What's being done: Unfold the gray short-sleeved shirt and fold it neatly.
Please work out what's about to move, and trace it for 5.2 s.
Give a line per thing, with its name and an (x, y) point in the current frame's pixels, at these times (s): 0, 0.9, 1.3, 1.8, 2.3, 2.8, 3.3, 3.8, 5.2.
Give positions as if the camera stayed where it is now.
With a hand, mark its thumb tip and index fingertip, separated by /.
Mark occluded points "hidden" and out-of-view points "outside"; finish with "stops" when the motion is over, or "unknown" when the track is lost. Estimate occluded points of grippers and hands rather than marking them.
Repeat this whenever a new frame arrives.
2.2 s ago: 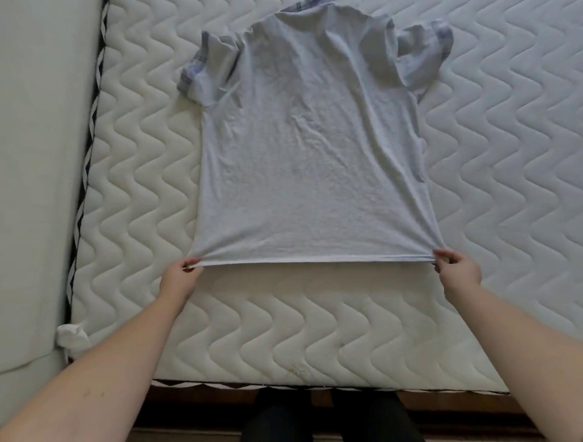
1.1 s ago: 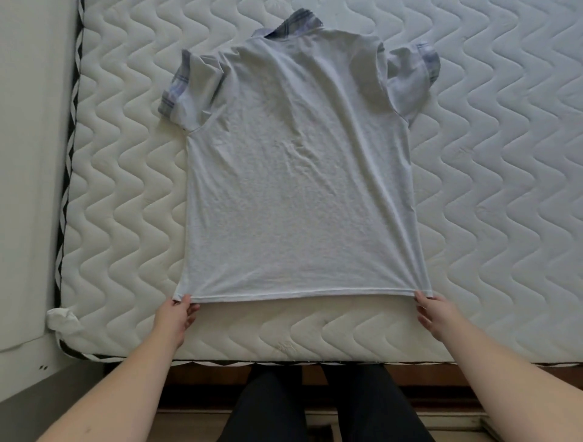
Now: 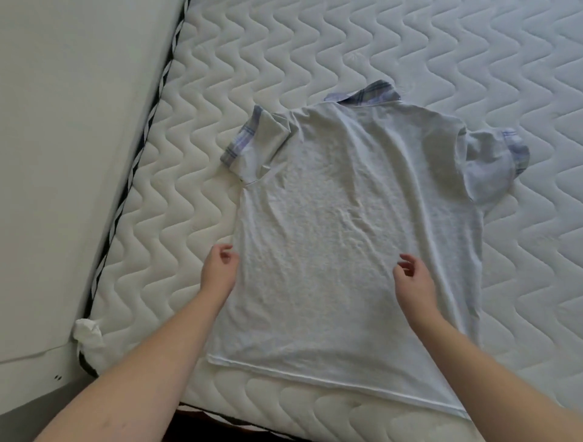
gray short-sleeved shirt with plaid trim: (355, 232) (349, 206) (347, 206) (344, 205) (342, 202) (341, 199) (339, 188) (338, 200) (334, 207)
left hand: (235, 251)/(231, 247) (240, 136)/(238, 143) (209, 168)/(208, 171) (230, 173)/(228, 169) (216, 163)/(226, 164) (217, 170)/(220, 160) (207, 161)/(222, 159) (200, 150)/(202, 135) (205, 168)/(203, 176)
right hand: (397, 264)/(400, 253) (266, 152)/(280, 129) (254, 152)/(264, 133) (275, 128)/(270, 116) (273, 115)/(273, 111) (256, 109)/(260, 117) (257, 143)/(258, 122) (241, 175)/(242, 157) (244, 195)/(243, 174)

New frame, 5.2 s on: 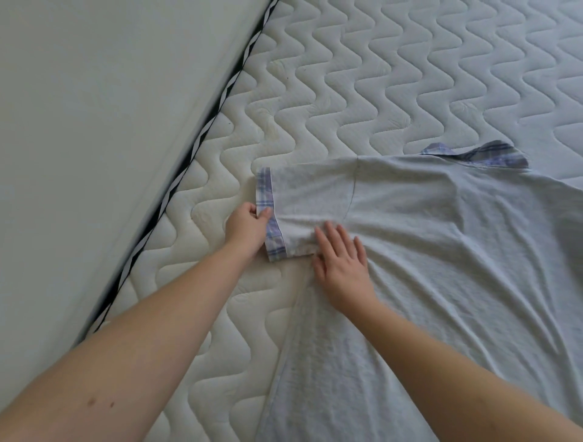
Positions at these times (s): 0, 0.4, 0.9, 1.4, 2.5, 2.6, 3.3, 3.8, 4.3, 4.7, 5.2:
gray short-sleeved shirt with plaid trim: (446, 296) (445, 304) (466, 335) (461, 337) (494, 311) (503, 314) (518, 310) (530, 313) (578, 327) outside (557, 316)
left hand: (267, 207)/(263, 217) (288, 256)/(279, 250) (278, 280)/(271, 268) (413, 329)/(421, 295) outside outside outside outside outside outside outside
right hand: (317, 254)/(319, 225) (317, 263)/(320, 235) (336, 320)/(339, 285) (474, 336)/(479, 304) outside outside outside outside outside outside outside

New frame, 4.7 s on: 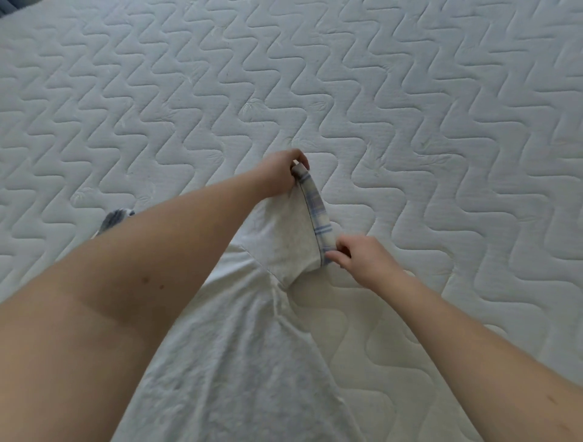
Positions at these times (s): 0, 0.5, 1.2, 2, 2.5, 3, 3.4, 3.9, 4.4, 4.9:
gray short-sleeved shirt with plaid trim: (191, 337) (188, 339) (167, 369) (173, 383) (154, 417) (137, 424) (130, 428) (127, 426) (128, 424) (123, 440)
left hand: (290, 172)/(306, 170) (291, 193)/(292, 172) (281, 276)/(271, 245) (323, 244)/(313, 221) (237, 242)/(243, 195) (132, 317)/(120, 298) (163, 318)/(141, 313) (211, 377)/(209, 381) outside outside
right hand: (327, 252)/(342, 260) (299, 244)/(324, 250) (313, 265)/(331, 258) (331, 397)/(337, 390) (318, 421)/(324, 419) outside/(250, 421) outside outside outside outside

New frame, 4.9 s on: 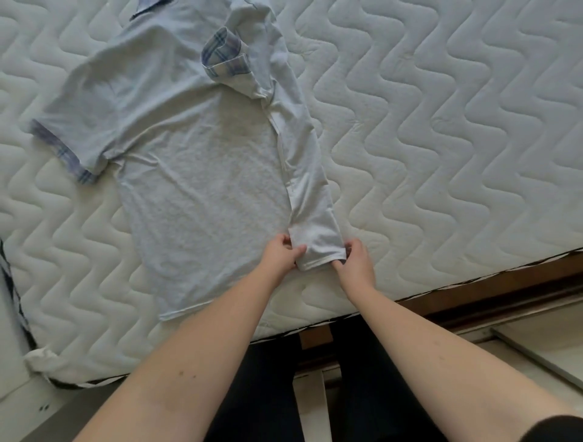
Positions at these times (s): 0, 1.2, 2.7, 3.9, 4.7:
gray short-sleeved shirt with plaid trim: (210, 150) (224, 157) (230, 141) (224, 151) (221, 157)
left hand: (305, 245)/(297, 243) (262, 145)/(259, 148) (277, 27)/(254, 33) (209, 47)/(204, 46) (226, 78)/(221, 86)
right hand: (335, 258)/(341, 248) (319, 189)/(321, 174) (292, 60)/(298, 42) (271, 9)/(275, 2) outside

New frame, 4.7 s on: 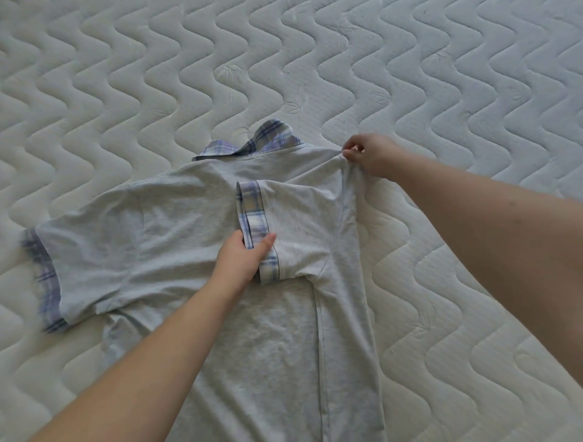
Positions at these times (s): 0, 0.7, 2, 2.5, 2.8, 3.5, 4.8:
gray short-sleeved shirt with plaid trim: (237, 301) (237, 312) (243, 325) (241, 330) (241, 330) (252, 322) (256, 331)
left hand: (273, 233)/(264, 233) (325, 328)/(311, 326) outside outside (199, 416)/(200, 431) (56, 280)/(44, 286) (129, 216)/(145, 193)
right hand: (342, 154)/(344, 154) (336, 276)/(353, 262) outside outside (298, 392)/(300, 388) (155, 297)/(176, 259) (221, 243)/(229, 247)

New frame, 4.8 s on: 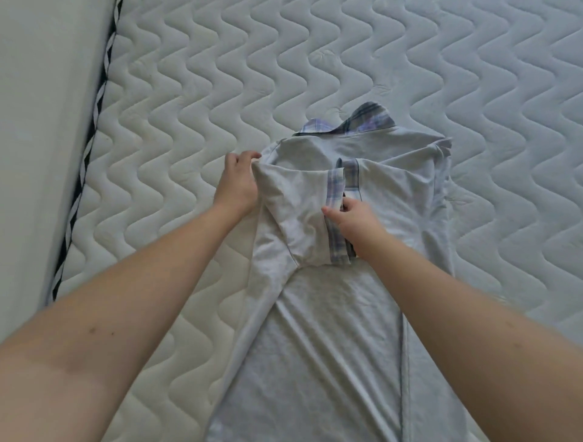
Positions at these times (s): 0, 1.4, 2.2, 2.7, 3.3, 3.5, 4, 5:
gray short-sleeved shirt with plaid trim: (346, 287) (354, 281) (355, 280) (354, 275) (355, 279) (356, 283) (350, 296) (355, 286)
left hand: (246, 179)/(256, 161) (283, 144)/(270, 144) (262, 151)/(259, 149) (270, 152)/(257, 154) (270, 153)/(260, 141) (261, 171)/(246, 167) (245, 304)/(252, 323) (262, 429)/(260, 419)
right hand: (322, 206)/(324, 213) (367, 211)/(366, 200) (358, 224)/(360, 226) (354, 226)/(357, 232) (355, 222)/(367, 232) (347, 240)/(351, 263) (271, 288)/(273, 294) (308, 398)/(305, 386)

